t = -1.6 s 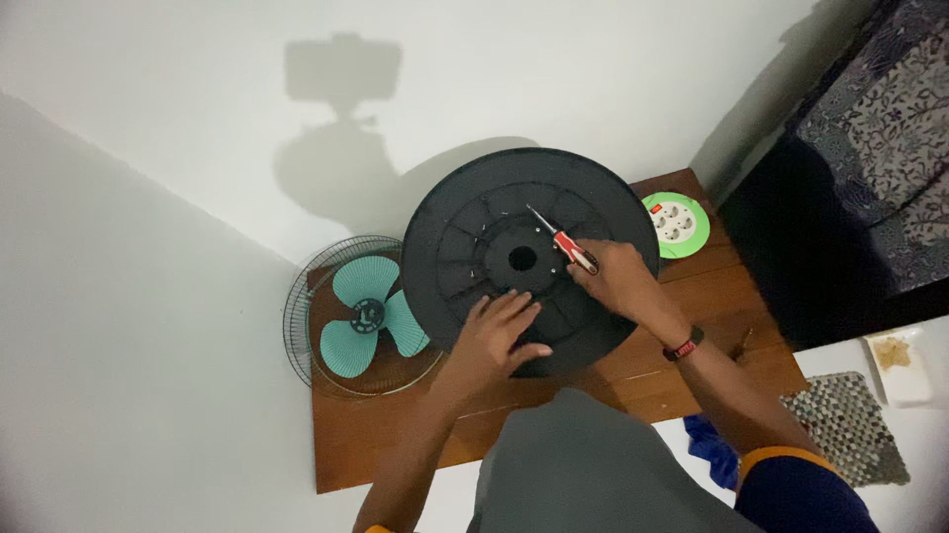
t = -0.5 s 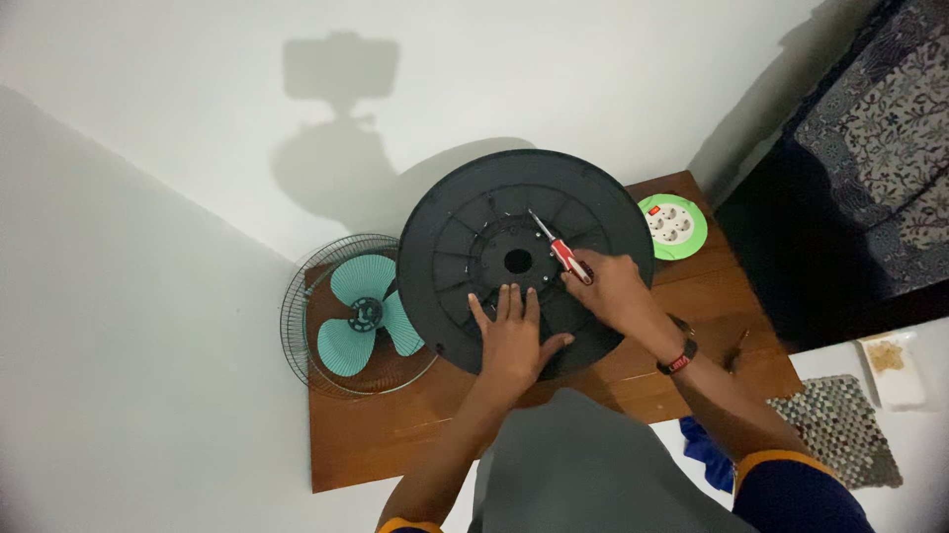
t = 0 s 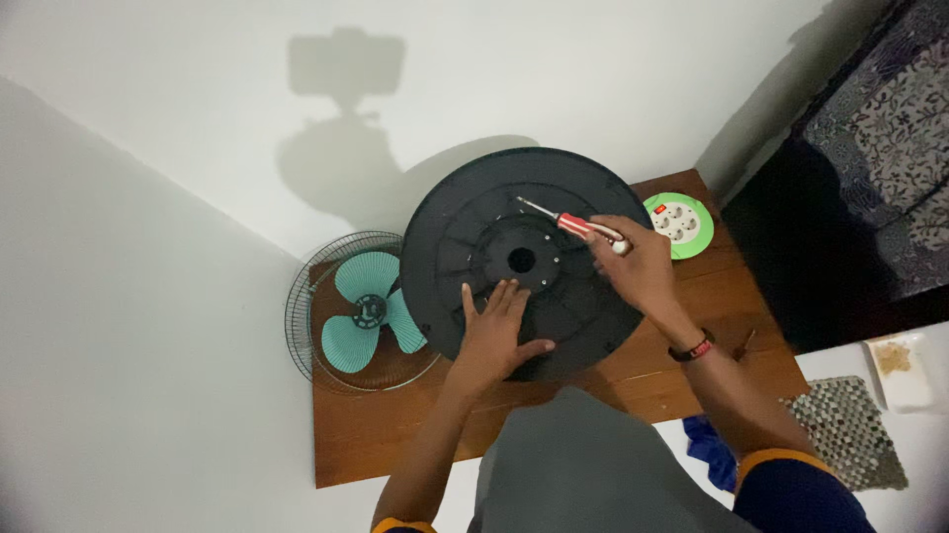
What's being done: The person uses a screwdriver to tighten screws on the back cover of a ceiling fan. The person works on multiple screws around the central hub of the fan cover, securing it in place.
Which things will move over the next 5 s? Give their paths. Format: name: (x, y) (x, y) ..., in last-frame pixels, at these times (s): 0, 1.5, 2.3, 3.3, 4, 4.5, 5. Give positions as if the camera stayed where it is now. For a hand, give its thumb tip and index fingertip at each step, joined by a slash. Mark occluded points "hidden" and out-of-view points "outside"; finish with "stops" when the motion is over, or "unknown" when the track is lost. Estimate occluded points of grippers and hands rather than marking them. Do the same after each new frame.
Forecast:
red and white flag-patterned screwdriver: (574, 225) (591, 244) (567, 258) (552, 259) stops
round black plastic fan cover: (523, 261) (536, 259) (535, 260) (538, 263) (539, 261) (543, 267) (535, 260)
small silver screw: (544, 281) (544, 281) (544, 281) (534, 296) (535, 295) (539, 301) (533, 291)
left hand: (555, 348)/(522, 291) (537, 327)/(527, 284) (535, 328)/(526, 285) (536, 329)/(535, 289) (538, 328)/(537, 288) (537, 328)/(540, 292) (539, 317)/(525, 280)
right hand: (591, 237)/(592, 222) (615, 223)/(612, 226) (563, 232)/(574, 238) (551, 242)/(551, 225) (547, 240)/(555, 219) (529, 253)/(553, 231) (534, 252)/(550, 228)

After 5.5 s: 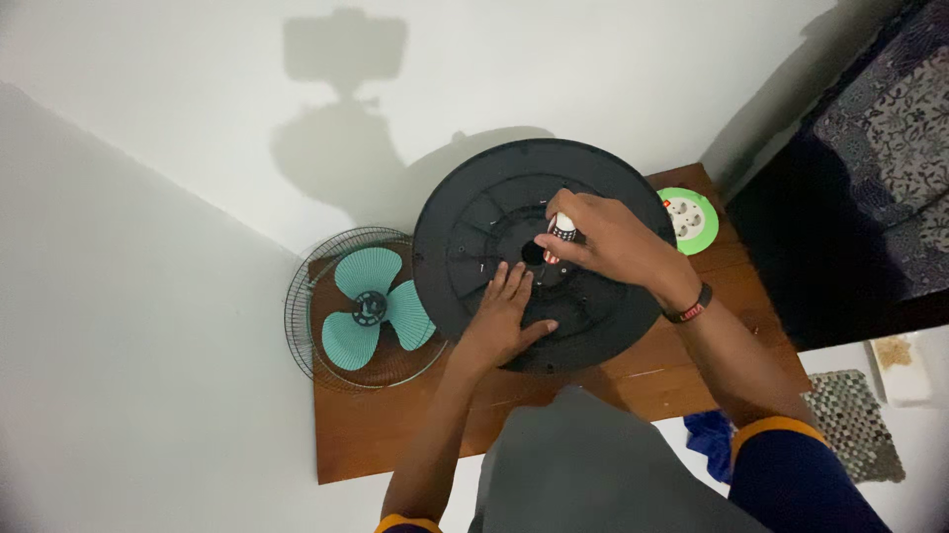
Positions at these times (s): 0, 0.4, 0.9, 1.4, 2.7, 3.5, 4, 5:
round black plastic fan cover: (537, 253) (539, 253) (543, 257) (544, 258) (553, 266) (541, 263) stops
right hand: (540, 245)/(554, 223) (549, 254)/(549, 226) (531, 257)/(537, 226) (538, 250)/(522, 222) (540, 255)/(532, 221) (540, 260)/(526, 228) (550, 243)/(536, 218) (551, 241)/(533, 227)

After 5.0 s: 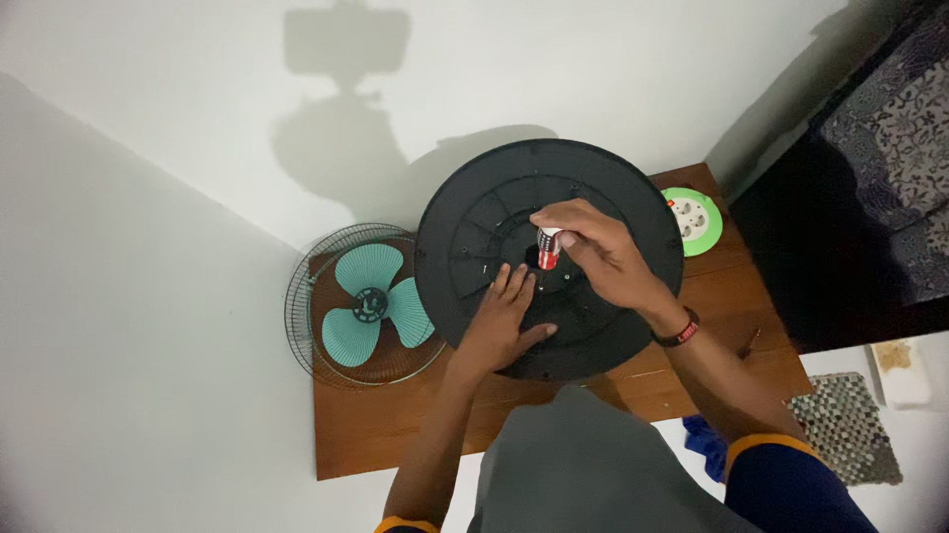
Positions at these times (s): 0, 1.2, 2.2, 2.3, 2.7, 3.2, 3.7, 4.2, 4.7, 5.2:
right hand: (559, 241)/(541, 226) (545, 259)/(540, 230) (541, 260)/(540, 224) (544, 252)/(537, 223) (548, 247)/(538, 231) (557, 237)/(545, 219) (558, 239)/(548, 219) (550, 248)/(542, 222) stops

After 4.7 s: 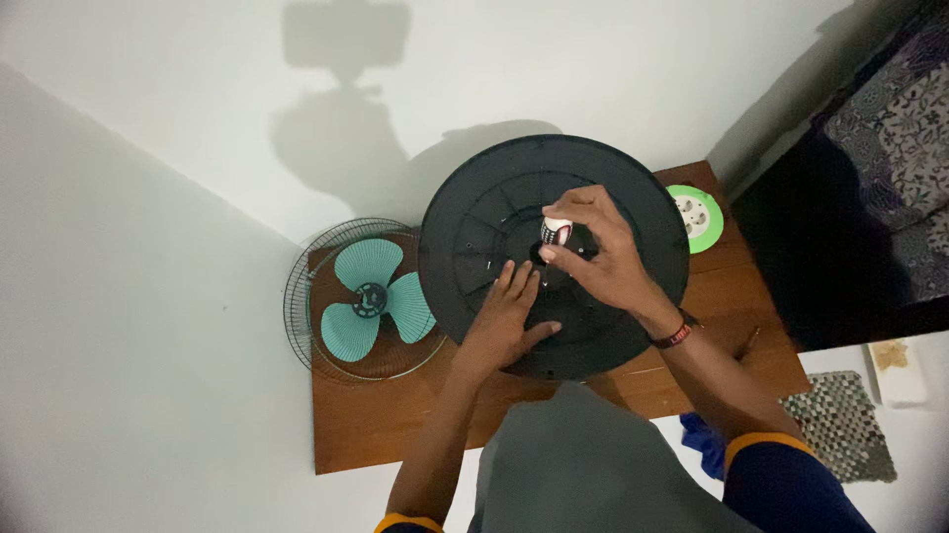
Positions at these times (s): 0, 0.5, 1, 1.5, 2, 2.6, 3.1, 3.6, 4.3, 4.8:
right hand: (549, 245)/(548, 213) (554, 245)/(552, 214) (545, 248)/(551, 215) (551, 247)/(557, 217) (564, 235)/(566, 220) (560, 236)/(561, 210) (562, 240)/(559, 214) (551, 247)/(555, 217) (565, 241)/(550, 217) (562, 239)/(555, 209)

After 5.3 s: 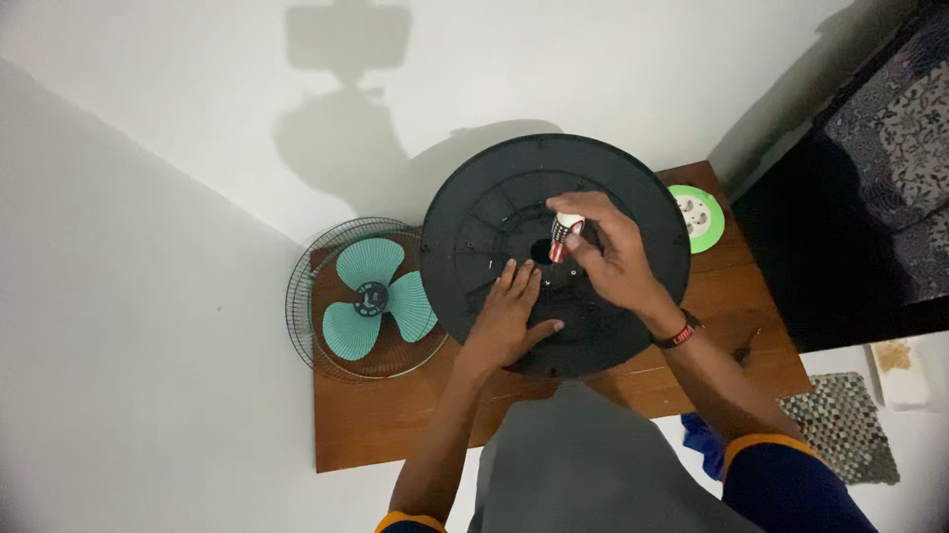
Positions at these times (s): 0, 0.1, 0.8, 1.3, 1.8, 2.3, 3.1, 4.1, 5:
red and white flag-patterned screwdriver: (559, 247) (558, 247) (557, 247) (560, 246) (559, 247) (559, 247) (559, 241) (570, 214) (567, 226)
right hand: (564, 239)/(559, 210) (557, 244)/(557, 213) (565, 235)/(557, 210) (558, 241)/(556, 208) (559, 238)/(559, 206) (561, 236)/(558, 209) (567, 230)/(566, 198) (606, 207)/(609, 199) (584, 241)/(586, 216)

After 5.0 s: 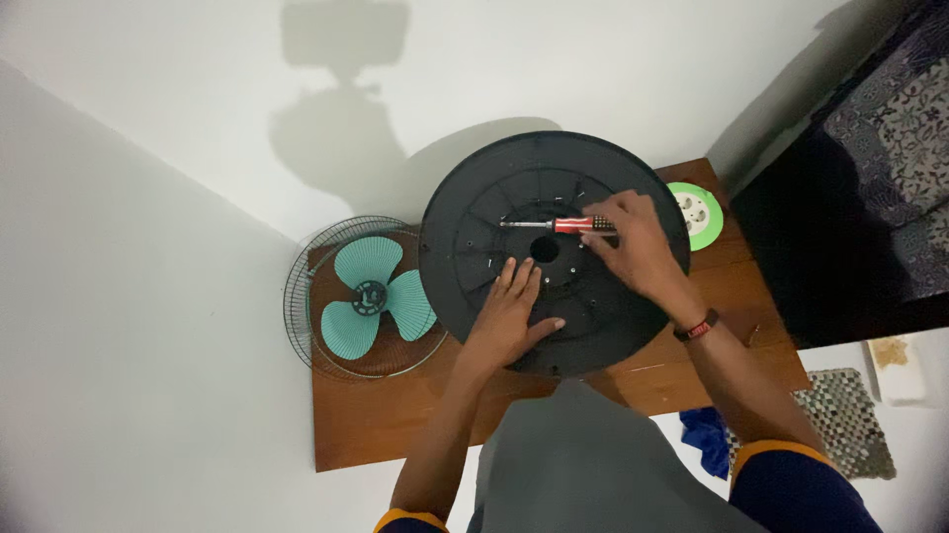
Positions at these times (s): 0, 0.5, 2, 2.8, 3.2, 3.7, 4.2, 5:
small silver screw: (546, 280) (544, 280) (545, 279) (540, 298) stops
left hand: (562, 324)/(533, 271) (564, 328)/(527, 260) (565, 329)/(525, 253) (565, 329)/(526, 254) (566, 328)/(526, 254) (567, 330)/(525, 254) (562, 329)/(523, 255) (549, 323)/(531, 260)
right hand: (585, 241)/(586, 215) (550, 285)/(544, 273) (552, 288)/(544, 277) (548, 304)/(542, 295) (552, 296)/(542, 286) (591, 245)/(585, 215) (591, 238)/(586, 213) (592, 231)/(593, 211)

